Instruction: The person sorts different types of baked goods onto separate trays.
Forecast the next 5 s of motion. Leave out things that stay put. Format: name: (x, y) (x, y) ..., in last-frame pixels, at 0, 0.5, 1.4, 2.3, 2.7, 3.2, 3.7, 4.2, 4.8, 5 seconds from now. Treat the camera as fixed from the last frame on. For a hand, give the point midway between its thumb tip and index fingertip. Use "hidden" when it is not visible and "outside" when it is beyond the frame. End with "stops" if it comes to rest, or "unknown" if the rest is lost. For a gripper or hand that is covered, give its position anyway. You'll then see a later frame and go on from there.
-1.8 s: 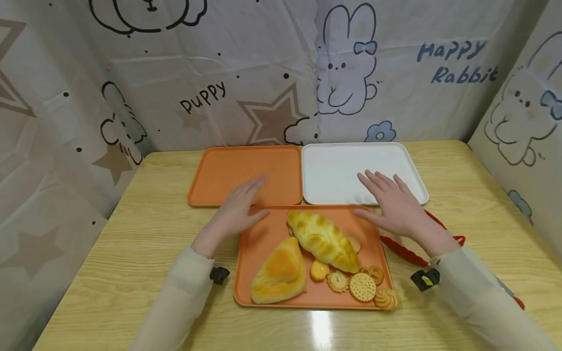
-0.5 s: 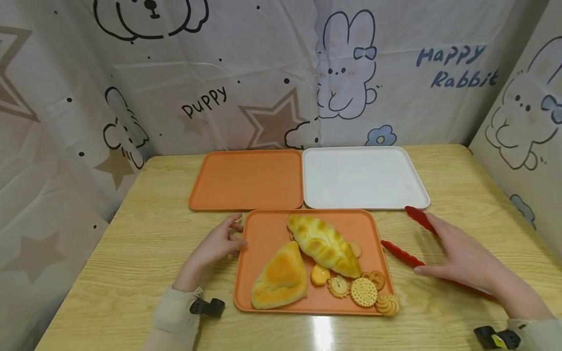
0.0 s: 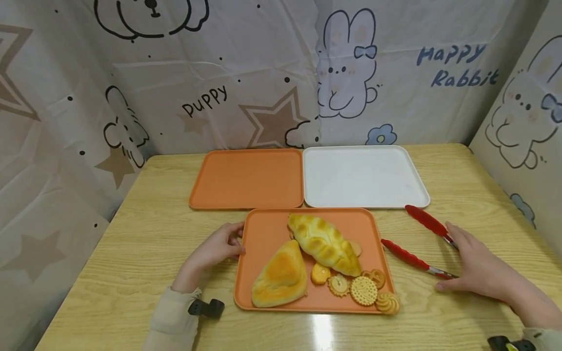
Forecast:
red-tipped metal tongs: (429, 268) (429, 268) (425, 260) (385, 272) (370, 278) (360, 271) (363, 267) (360, 254) (348, 235) (345, 229)
yellow ridged croissant: (324, 243) (324, 243) (324, 243) (324, 243) (324, 243) (323, 240) (324, 237) (324, 226) (315, 208) (312, 202)
right hand: (434, 250) (446, 253) (441, 253) (401, 255) (385, 260) (375, 256) (377, 257) (375, 246) (362, 228) (358, 221)

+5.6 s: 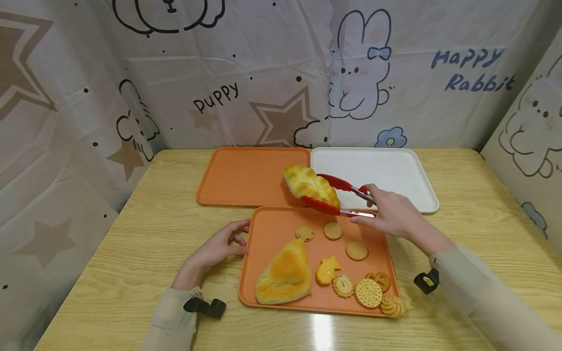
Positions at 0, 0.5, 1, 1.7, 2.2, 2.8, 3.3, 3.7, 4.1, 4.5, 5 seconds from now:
red-tipped metal tongs: (339, 212) (326, 203) (319, 195) (308, 186) (306, 187) (313, 189) (328, 203) (337, 217) (343, 236) (346, 255) (347, 272)
yellow ridged croissant: (311, 186) (301, 181) (297, 174) (291, 165) (290, 168) stops
right hand: (354, 207) (340, 200) (333, 190) (323, 185) (321, 186) (330, 187) (344, 195) (352, 207) (357, 224) (357, 236) (356, 249)

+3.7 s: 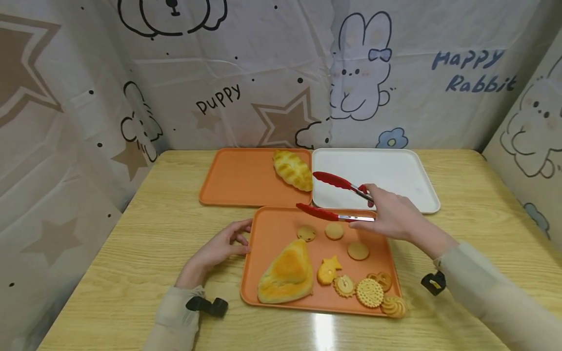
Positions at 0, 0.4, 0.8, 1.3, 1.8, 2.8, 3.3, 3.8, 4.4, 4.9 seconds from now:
red-tipped metal tongs: (338, 217) (344, 236) (347, 254) (348, 272) (344, 289) (340, 280) (339, 275) (339, 268) (344, 279) (338, 273)
right hand: (353, 207) (358, 224) (358, 236) (357, 249) (349, 260) (345, 255) (346, 254) (346, 252) (344, 250) (339, 249)

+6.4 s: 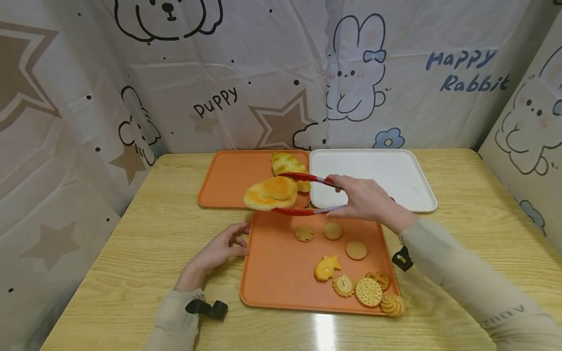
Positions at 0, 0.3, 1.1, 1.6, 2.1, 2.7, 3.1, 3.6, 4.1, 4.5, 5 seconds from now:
red-tipped metal tongs: (313, 212) (301, 206) (274, 203) (272, 204) (275, 206) (295, 207) (312, 212) (333, 233) (339, 243) stops
triangular golden bread: (271, 193) (264, 187) (249, 182) (251, 186) stops
right hand: (325, 200) (314, 195) (290, 192) (288, 193) (290, 193) (310, 197) (326, 205) (345, 223) (349, 233) stops

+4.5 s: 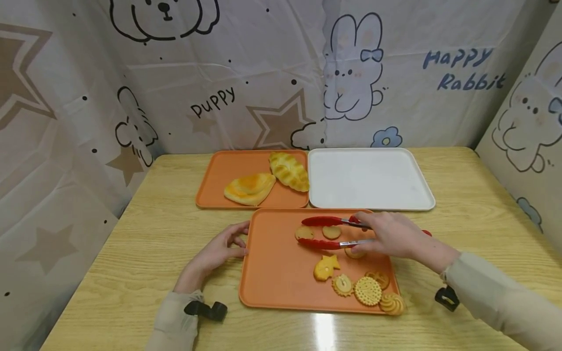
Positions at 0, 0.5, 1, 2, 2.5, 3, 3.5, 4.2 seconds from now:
red-tipped metal tongs: (340, 245) (341, 242) (346, 229) (351, 201) (346, 188) (344, 181) (340, 175) (343, 180)
round cookie with dark specks: (304, 234) (306, 231) (311, 215) (322, 187) (323, 175) (324, 168) (322, 161) (322, 163)
right hand: (350, 234) (352, 230) (358, 222) (363, 196) (358, 186) (356, 178) (352, 173) (356, 175)

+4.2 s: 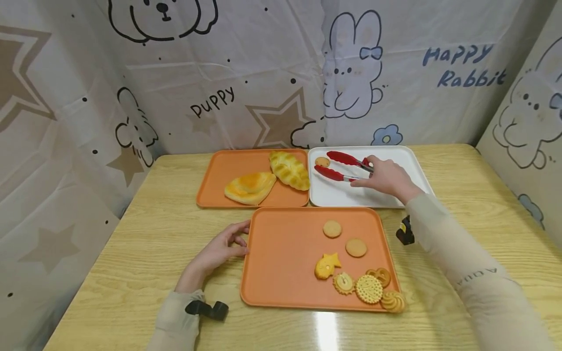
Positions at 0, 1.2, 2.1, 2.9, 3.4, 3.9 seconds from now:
red-tipped metal tongs: (343, 178) (363, 216) (369, 243) (370, 237) (367, 220) (359, 202)
plain round cookie: (332, 228) (332, 228) (332, 228) (334, 224) (333, 205) (329, 188)
right hand: (356, 173) (375, 210) (379, 231) (379, 227) (378, 213) (371, 200)

